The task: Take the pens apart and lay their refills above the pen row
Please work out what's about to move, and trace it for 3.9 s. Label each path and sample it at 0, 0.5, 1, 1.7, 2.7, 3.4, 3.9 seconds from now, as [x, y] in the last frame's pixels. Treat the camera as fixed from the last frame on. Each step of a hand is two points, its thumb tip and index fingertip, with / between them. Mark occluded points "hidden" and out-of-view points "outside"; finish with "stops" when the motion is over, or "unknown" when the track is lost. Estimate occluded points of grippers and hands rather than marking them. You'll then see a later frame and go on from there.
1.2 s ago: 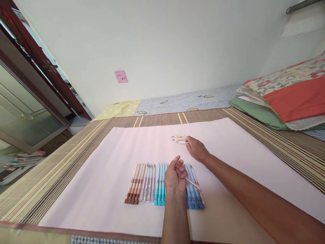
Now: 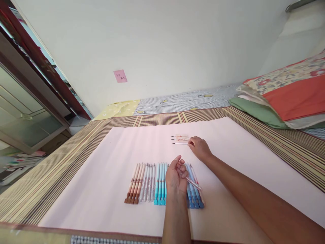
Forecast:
pink patterned pen barrel: [194, 183] [194, 183] [194, 184] [190, 179] [188, 156] [184, 143] [182, 142]
left hand: [179, 157]/[180, 156] [179, 158]/[180, 157] [180, 158]/[181, 158] [173, 156]/[175, 155] [165, 156]/[168, 153] [170, 156]/[172, 154] [171, 156]/[173, 154]
right hand: [191, 143]/[190, 145] [190, 142]/[190, 144] [190, 142]/[189, 144] [190, 143]/[189, 144] [192, 156]/[190, 159] [187, 143]/[186, 145] [186, 142]/[185, 142]

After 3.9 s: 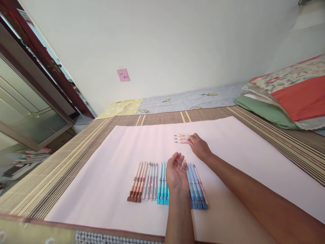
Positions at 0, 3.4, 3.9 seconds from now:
left hand: [174, 156]/[176, 153] outside outside/[163, 243]
right hand: [189, 142]/[188, 142] [205, 186]/[204, 180] [205, 186]/[202, 182]

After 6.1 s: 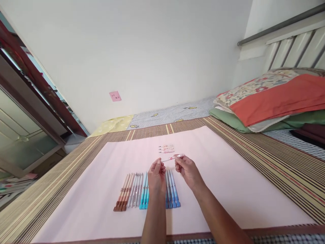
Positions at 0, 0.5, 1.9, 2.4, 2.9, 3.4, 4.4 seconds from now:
pink patterned pen (barrel): [172, 158] [176, 159] [176, 159] [179, 160] [180, 160] [182, 159] [171, 176]
thin white pen refill: hidden hidden hidden [169, 161] [168, 162] [169, 161] [162, 157]
translucent pink pen tip section: [164, 161] [165, 161] [164, 160] [164, 162] [162, 163] [160, 163] [155, 161]
left hand: [161, 159]/[160, 159] [167, 160]/[166, 160] [169, 159]/[168, 161] [166, 157]/[167, 163] [166, 157]/[167, 162] [163, 158]/[163, 163] [157, 156]/[158, 161]
right hand: [174, 156]/[174, 158] [173, 157]/[174, 160] [173, 157]/[174, 160] [173, 158]/[173, 160] [172, 159]/[172, 162] [177, 155]/[175, 158] [167, 161]/[169, 163]

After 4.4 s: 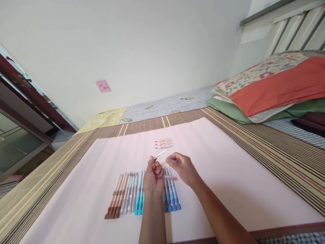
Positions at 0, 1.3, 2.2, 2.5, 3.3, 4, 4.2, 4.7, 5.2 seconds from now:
pink patterned pen (barrel): [170, 177] [174, 182] [166, 177] [163, 176] [165, 177] [173, 182] [171, 182] stops
thin white pen refill: [159, 155] [191, 158] hidden hidden hidden [166, 150] [164, 151] [166, 157] [166, 151]
translucent pink pen tip section: [151, 161] [165, 159] [170, 148] [167, 147] hidden hidden hidden hidden hidden
left hand: [152, 154]/[155, 160] [164, 158]/[163, 161] [153, 160]/[152, 162] [151, 161]/[150, 161] [153, 160]/[151, 160] [162, 156]/[166, 160] [160, 156]/[162, 161] [158, 157]/[159, 163] [156, 157]/[157, 162]
right hand: [165, 160]/[167, 163] [194, 147]/[193, 147] [175, 149]/[172, 149] [171, 149]/[169, 150] [169, 147]/[169, 148] [170, 134]/[165, 136] [168, 139]/[164, 141] [175, 154]/[172, 157] [173, 149]/[171, 152]

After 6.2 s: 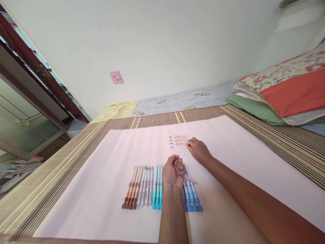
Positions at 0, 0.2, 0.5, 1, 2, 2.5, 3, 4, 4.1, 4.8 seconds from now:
pink patterned pen (barrel): [190, 179] [190, 179] [188, 178] [186, 173] [185, 154] [184, 148] stops
left hand: [175, 154]/[177, 157] [175, 155]/[177, 157] [172, 155]/[175, 157] [161, 155]/[169, 155] [156, 157]/[162, 155] [161, 157]/[165, 155] [163, 156]/[166, 155] [164, 156]/[167, 155] [164, 156]/[167, 155] [158, 160]/[163, 174]
right hand: [188, 145]/[188, 148] [189, 145]/[188, 148] [189, 146]/[188, 148] [187, 174]/[185, 174] [190, 152]/[188, 155] [187, 146]/[187, 149] [188, 145]/[186, 146] stops

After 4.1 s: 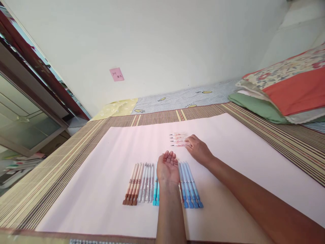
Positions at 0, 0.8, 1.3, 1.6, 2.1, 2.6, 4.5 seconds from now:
blue pen with shaped top: [194, 186] [194, 186] [194, 186] [194, 186] [194, 186] [194, 186] [203, 176]
left hand: [164, 154]/[167, 153] [159, 157]/[163, 171] unknown

